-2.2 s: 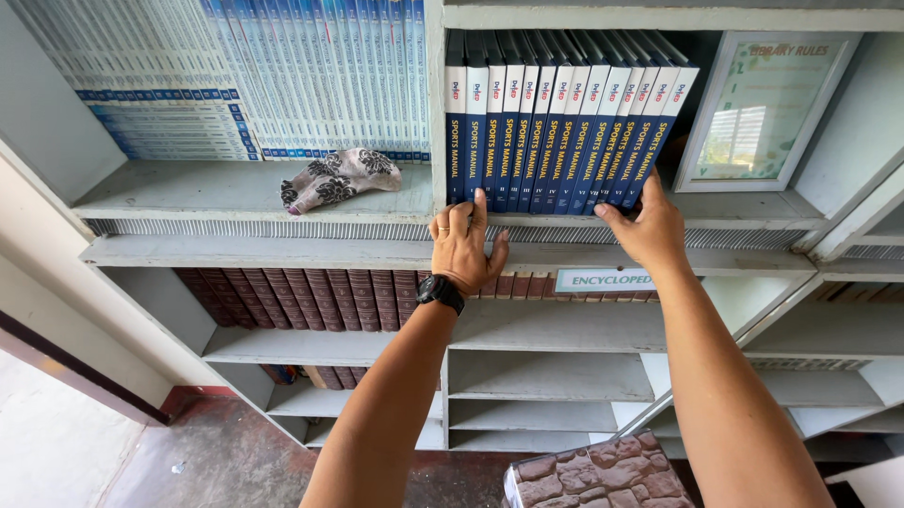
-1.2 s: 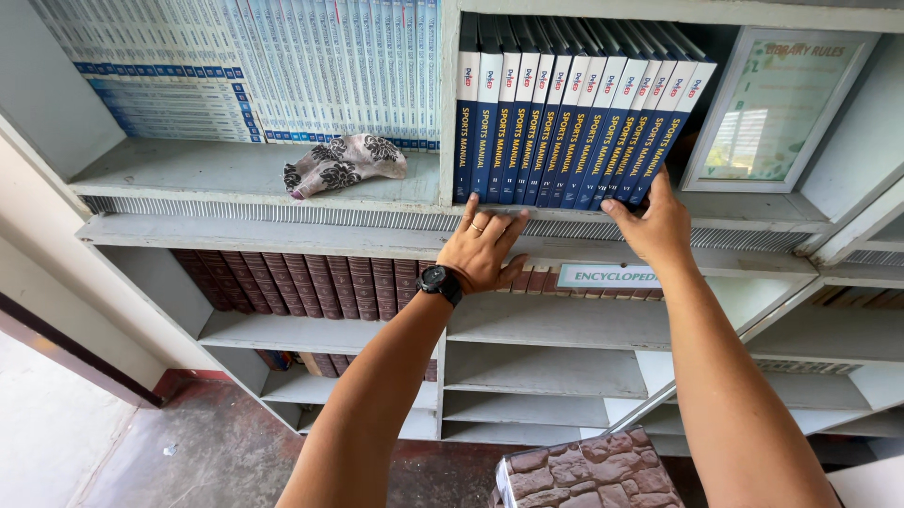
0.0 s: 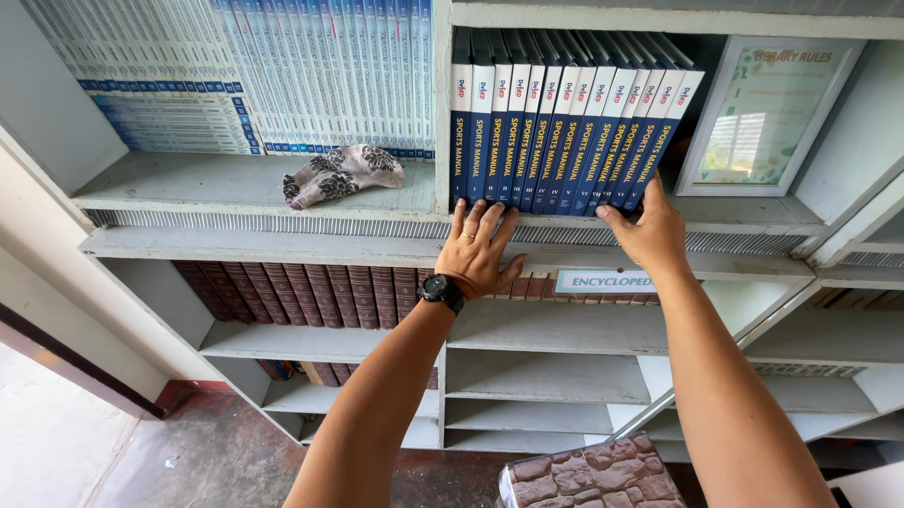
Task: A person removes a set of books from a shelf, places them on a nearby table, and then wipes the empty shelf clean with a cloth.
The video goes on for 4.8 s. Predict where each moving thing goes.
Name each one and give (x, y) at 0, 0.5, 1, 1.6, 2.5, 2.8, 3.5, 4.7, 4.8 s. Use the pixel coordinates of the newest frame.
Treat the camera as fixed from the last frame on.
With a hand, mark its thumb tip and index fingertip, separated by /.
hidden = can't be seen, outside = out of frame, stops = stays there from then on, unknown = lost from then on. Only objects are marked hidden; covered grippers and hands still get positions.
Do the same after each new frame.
blue and pale green Sports Manual book: (660, 145) (660, 145) (660, 145) (660, 145) (660, 145) (660, 145) (660, 145) (691, 130) (683, 132)
left hand: (530, 259)/(523, 212) (529, 257)/(523, 212) (528, 255)/(522, 208) (528, 252)/(517, 198) (543, 243)/(545, 197) (541, 245)/(558, 202) stops
right hand: (596, 214)/(647, 165) (597, 212)/(649, 166) (598, 214)/(650, 167) (599, 214)/(647, 168) (593, 213)/(644, 164) (593, 212)/(644, 163) (594, 208)/(641, 162) (655, 155)/(689, 124) (635, 160)/(660, 131)

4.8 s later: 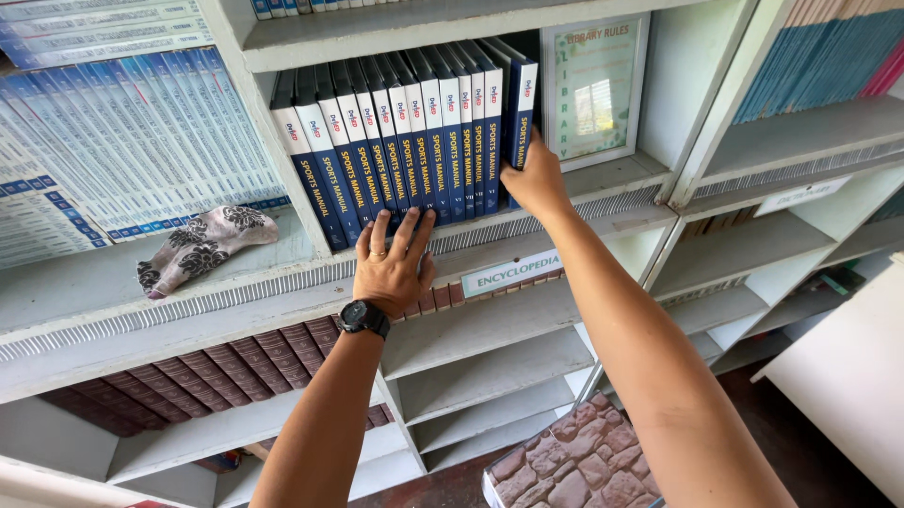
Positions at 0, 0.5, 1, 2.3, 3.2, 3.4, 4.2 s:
blue and pale green Sports Manual book: (521, 127) (559, 166) (703, 444) (606, 487) outside stops
left hand: (429, 258)/(437, 218) (432, 261)/(440, 222) (479, 430)/(480, 402) outside (418, 276)/(429, 258) (404, 187)/(423, 157) (442, 141)/(450, 85)
right hand: (495, 158)/(510, 126) (561, 215)/(578, 236) outside outside (497, 189)/(511, 158) (449, 198)/(505, 136) (455, 203)/(519, 130)

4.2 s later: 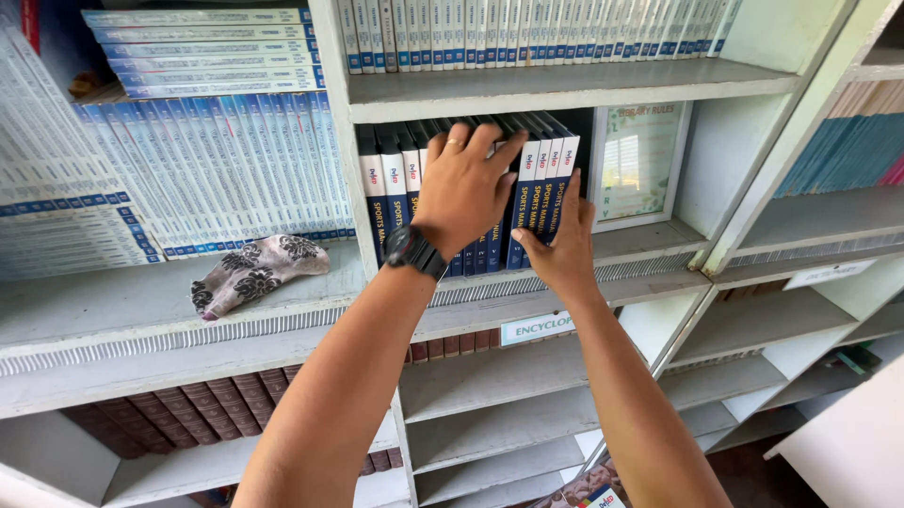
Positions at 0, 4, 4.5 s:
blue and pale green Sports Manual book: (497, 233) outside outside
left hand: (513, 182)/(530, 135) (531, 162)/(503, 142) (518, 175)/(523, 130)
right hand: (513, 239)/(580, 179) outside (551, 394)/(548, 378)

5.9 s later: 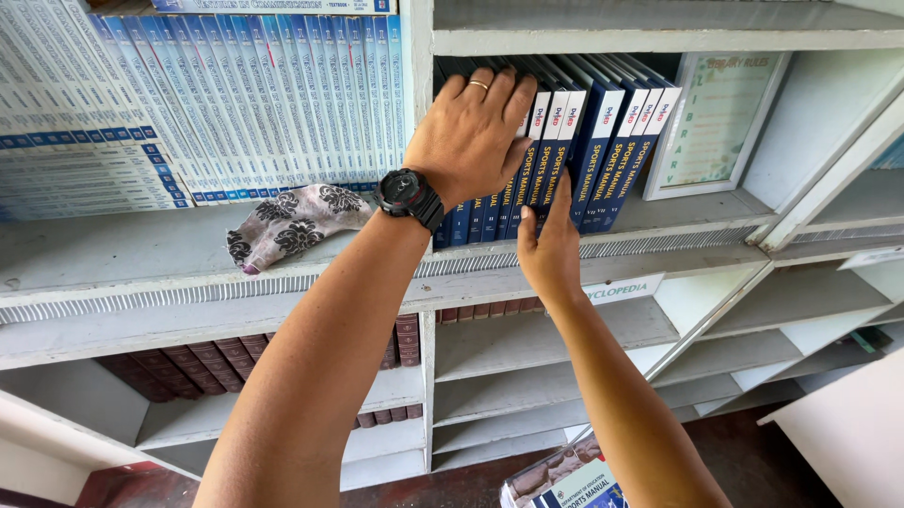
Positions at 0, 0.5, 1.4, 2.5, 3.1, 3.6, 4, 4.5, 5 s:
blue and pale green Sports Manual book: (640, 155) (640, 155) (640, 155) (640, 155) (643, 154) (644, 151) (666, 177) outside outside
left hand: (532, 145)/(535, 84) (533, 148)/(535, 84) (533, 147)/(535, 85) (522, 157)/(528, 91) (522, 156)/(529, 91) (535, 173)/(579, 112) (527, 181)/(575, 117) (617, 478)/(633, 453) outside
right hand: (530, 218)/(565, 178) (540, 236)/(563, 205) (585, 260)/(588, 223) (617, 203)/(633, 173) (617, 209)/(649, 159) (603, 184)/(627, 151) (656, 236)/(670, 245) outside outside

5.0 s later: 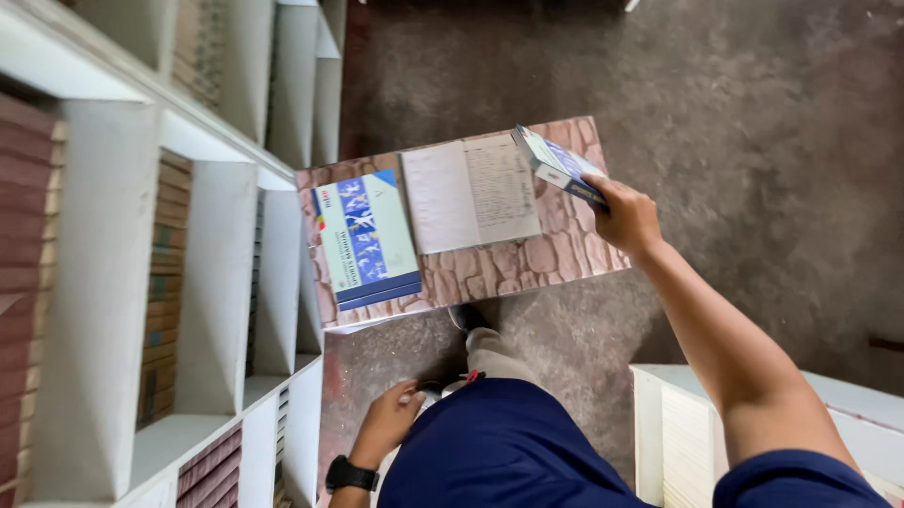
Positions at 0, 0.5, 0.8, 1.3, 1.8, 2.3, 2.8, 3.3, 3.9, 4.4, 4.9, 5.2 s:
blue and pale green Sports Manual book: (559, 167) (598, 193) (596, 197) (602, 284) stops
blue and pale green Sports Manual book: outside outside outside outside outside outside outside (397, 287) (613, 274) (638, 209) (614, 216) (594, 213)
left hand: (428, 398)/(424, 385) (456, 348)/(449, 339) (469, 359)/(461, 351) (394, 343)/(387, 325) outside outside outside (344, 354)/(396, 322) (575, 276)/(583, 261) (545, 266)/(544, 268) (466, 298)/(466, 300) (490, 288)/(490, 289)
right hand: (595, 208)/(578, 176) (622, 248)/(596, 222) (627, 257)/(597, 232) (425, 242)/(419, 243) outside outside outside (511, 343)/(502, 314) (720, 297)/(672, 293) (653, 243)/(657, 218) (642, 237)/(651, 234) (626, 242)/(648, 238)

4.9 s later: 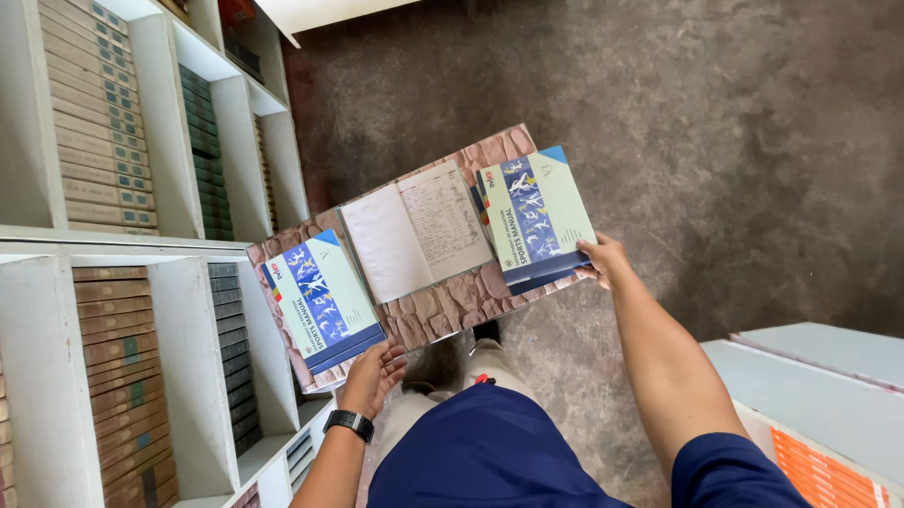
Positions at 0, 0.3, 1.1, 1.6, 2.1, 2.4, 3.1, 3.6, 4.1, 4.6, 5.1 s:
pair of Sports Manual books: hidden hidden hidden outside outside outside (316, 378) (401, 454) outside outside outside
left hand: (392, 343)/(399, 341) (409, 331)/(416, 327) outside outside outside outside (316, 375)/(321, 373) (378, 456)/(385, 469) outside outside/(403, 507) outside
right hand: (571, 237)/(586, 227) (558, 243)/(584, 231) outside outside outside outside (371, 363)/(391, 337) (441, 408)/(458, 412) (388, 478)/(403, 478) (474, 507)/(487, 481) outside

